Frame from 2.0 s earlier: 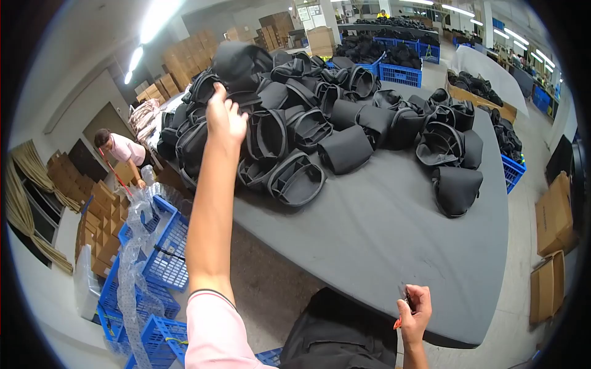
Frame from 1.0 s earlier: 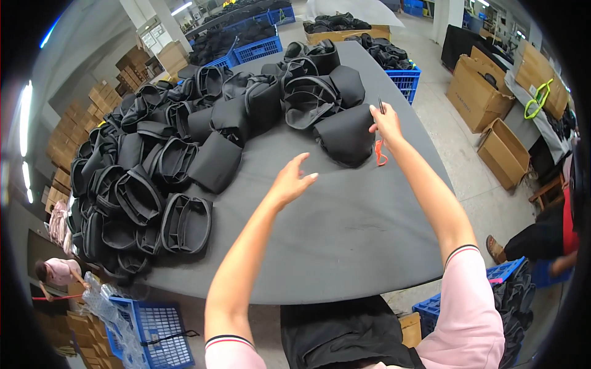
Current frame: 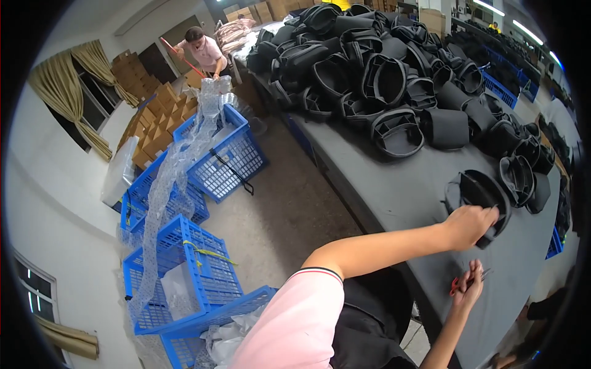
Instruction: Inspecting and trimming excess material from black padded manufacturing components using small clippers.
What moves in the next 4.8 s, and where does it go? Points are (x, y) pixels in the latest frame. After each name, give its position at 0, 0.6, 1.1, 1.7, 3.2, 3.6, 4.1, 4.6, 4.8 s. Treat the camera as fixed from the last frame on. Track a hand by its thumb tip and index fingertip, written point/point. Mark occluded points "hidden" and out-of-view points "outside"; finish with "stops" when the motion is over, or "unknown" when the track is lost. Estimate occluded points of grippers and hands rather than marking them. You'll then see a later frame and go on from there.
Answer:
small thread clippers with orange cord: (475, 279) (453, 280) (451, 298) (457, 293) (459, 298) (462, 295) (467, 295) (470, 305) hidden
black padded pouch: (477, 205) (448, 233) (452, 244) (453, 244) (459, 247) (473, 266) hidden hidden hidden
left hand: (480, 230)/(490, 220) (452, 268)/(439, 257) (447, 268)/(441, 261) (447, 268)/(441, 259) (449, 268)/(444, 253) (452, 272)/(449, 258) (451, 271)/(452, 262) (456, 265)/(454, 253) (457, 259)/(452, 248)
right hand: (482, 265)/(476, 261) (445, 271)/(444, 271) (444, 295)/(455, 292) (454, 291)/(460, 289) (456, 301)/(465, 295) (459, 297)/(467, 294) (466, 295)/(470, 294) stops

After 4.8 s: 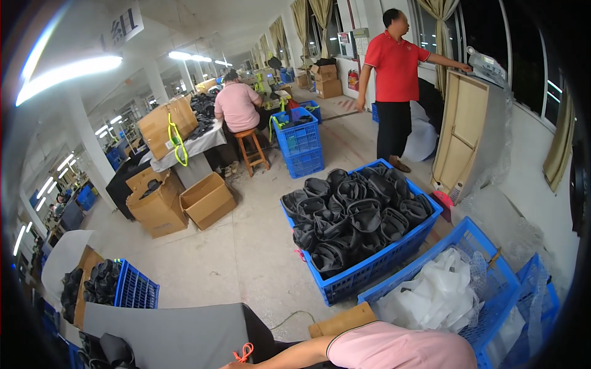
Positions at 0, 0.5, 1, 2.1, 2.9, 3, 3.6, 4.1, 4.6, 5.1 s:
small thread clippers with orange cord: hidden hidden hidden hidden outside outside (283, 368) outside outside outside
right hand: outside outside outside (258, 346)/(261, 349) outside outside outside outside outside outside

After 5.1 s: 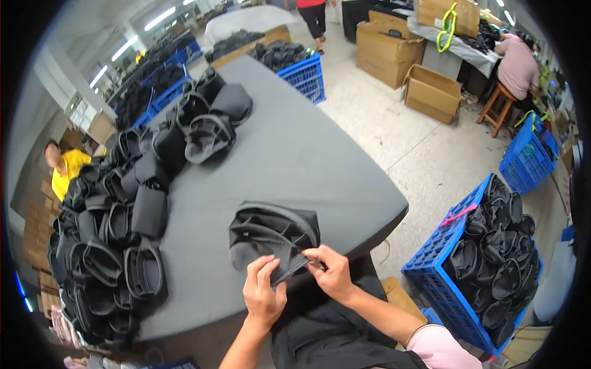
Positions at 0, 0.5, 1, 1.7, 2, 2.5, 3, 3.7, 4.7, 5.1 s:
small thread clippers with orange cord: (316, 264) (324, 258) (345, 266) (335, 273) (335, 272) (331, 269) (322, 271) (317, 268) (307, 218) (344, 241)
black padded pouch: (274, 238) (280, 248) (280, 249) (282, 246) (281, 245) (280, 249) (271, 266) (270, 267) (266, 248) (257, 256)
left hand: (287, 273)/(277, 258) (302, 286)/(300, 282) (319, 282)/(317, 274) (321, 279)/(316, 269) (319, 280)/(314, 270) (310, 286)/(305, 275) (295, 274)/(294, 262) (297, 276)/(297, 264) (289, 254)/(293, 242) (286, 250)/(281, 235)
right hand: (306, 262)/(306, 252) (312, 260)/(315, 258) (331, 267)/(339, 250) (335, 278)/(337, 268) (335, 276)/(338, 267) (330, 271)/(333, 264) (320, 278)/(320, 267) (317, 274)/(318, 262) (302, 225)/(305, 211) (325, 245)/(324, 237)

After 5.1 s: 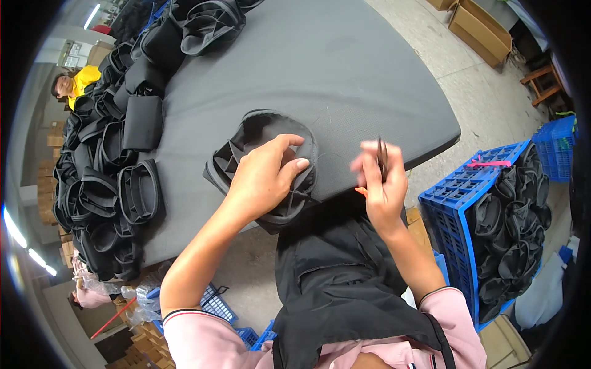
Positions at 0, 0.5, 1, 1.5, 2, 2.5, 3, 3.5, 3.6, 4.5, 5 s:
small thread clippers with orange cord: (382, 161) (348, 174) (346, 176) (309, 156) (320, 186) (335, 190) (309, 189) (335, 179) (338, 150) (346, 179) (336, 177)
black padded pouch: (262, 168) (263, 167) (261, 168) (246, 178) (255, 178) (259, 174) (260, 175) (258, 174) (256, 174) (266, 182) (262, 186)
left hand: (302, 161)/(297, 140) (301, 161)/(299, 140) (301, 159)/(299, 138) (279, 198)/(272, 156) (287, 182)/(290, 150) (290, 174)/(293, 147) (295, 173)/(295, 147) (294, 172)/(287, 156) (291, 175)/(281, 166) (306, 196)/(298, 176) (302, 198)/(300, 179)
right hand: (356, 161)/(356, 150) (334, 177)/(339, 162) (339, 179)/(340, 166) (293, 167)/(301, 161) (304, 191)/(313, 180) (323, 193)/(324, 178) (323, 194)/(322, 189) (326, 184)/(329, 169) (317, 167)/(326, 152) (337, 181)/(343, 164) (331, 185)/(332, 167)

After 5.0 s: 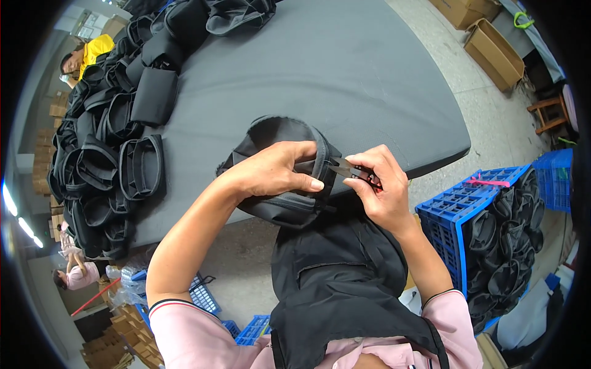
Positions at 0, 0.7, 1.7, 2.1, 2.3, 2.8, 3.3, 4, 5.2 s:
small thread clippers with orange cord: (356, 171) (360, 175) (340, 171) (342, 173) (342, 172) (361, 185) (337, 193) (376, 222) (328, 98)
black padded pouch: (280, 172) (282, 170) (285, 171) (283, 171) (285, 170) (284, 168) (286, 166) (290, 164) (124, 92)
black padded pouch: (154, 96) (154, 96) (154, 96) (154, 96) (154, 96) (154, 96) (154, 96) (154, 96) (170, 89)
left hand: (319, 188)/(317, 169) (325, 170)/(306, 171) (323, 180)/(310, 177) (323, 180)/(310, 178) (324, 180)/(310, 178) (322, 170)/(312, 170) (322, 163)/(324, 160) (306, 181)/(303, 182) (187, 103)/(162, 86)
right hand: (349, 178)/(354, 160) (351, 180)/(355, 166) (347, 180)/(348, 164) (352, 184)/(352, 166) (348, 181)/(349, 164) (354, 188)/(358, 175) (333, 198)/(339, 184) (362, 215)/(373, 206) (311, 104)/(309, 111)

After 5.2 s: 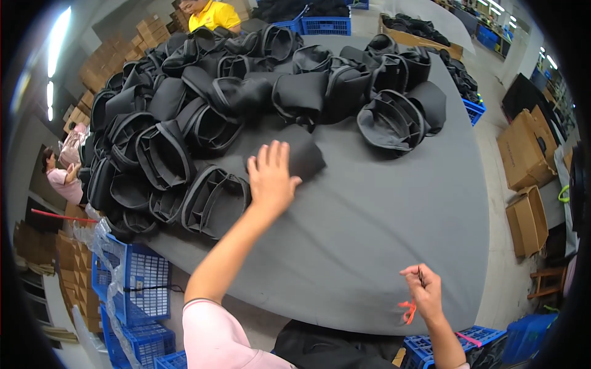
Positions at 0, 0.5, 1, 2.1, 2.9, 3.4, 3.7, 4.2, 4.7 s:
small thread clippers with orange cord: (421, 277) (402, 213) (384, 186) (400, 58) (407, 114) (420, 72) (387, 57) (378, 79) (367, 76)
black padded pouch: (291, 155) (310, 217) (301, 205) (217, 83) stops
black padded pouch: (299, 96) (299, 96) (299, 96) (299, 96) (299, 96) (284, 81) (278, 84) (288, 68) (281, 72)
bunch of black padded pouches: (365, 97) (365, 97) (365, 97) (361, 105) (375, 173) (374, 189) stops
left hand: (295, 179)/(284, 144) (312, 268)/(326, 253) (295, 241)/(293, 209) (304, 65)/(289, 57) (341, 115)/(324, 95) (293, 100)/(294, 74) (279, 92)/(282, 77) (265, 85)/(273, 82) (291, 91)/(294, 97)
right hand: (407, 274)/(402, 276) (390, 210)/(380, 209) (370, 180)/(361, 182) (403, 63)/(392, 54) (416, 113)/(399, 101) (413, 75)/(398, 64) (377, 51)/(374, 48) (374, 76)/(359, 66) (374, 78)/(368, 70)

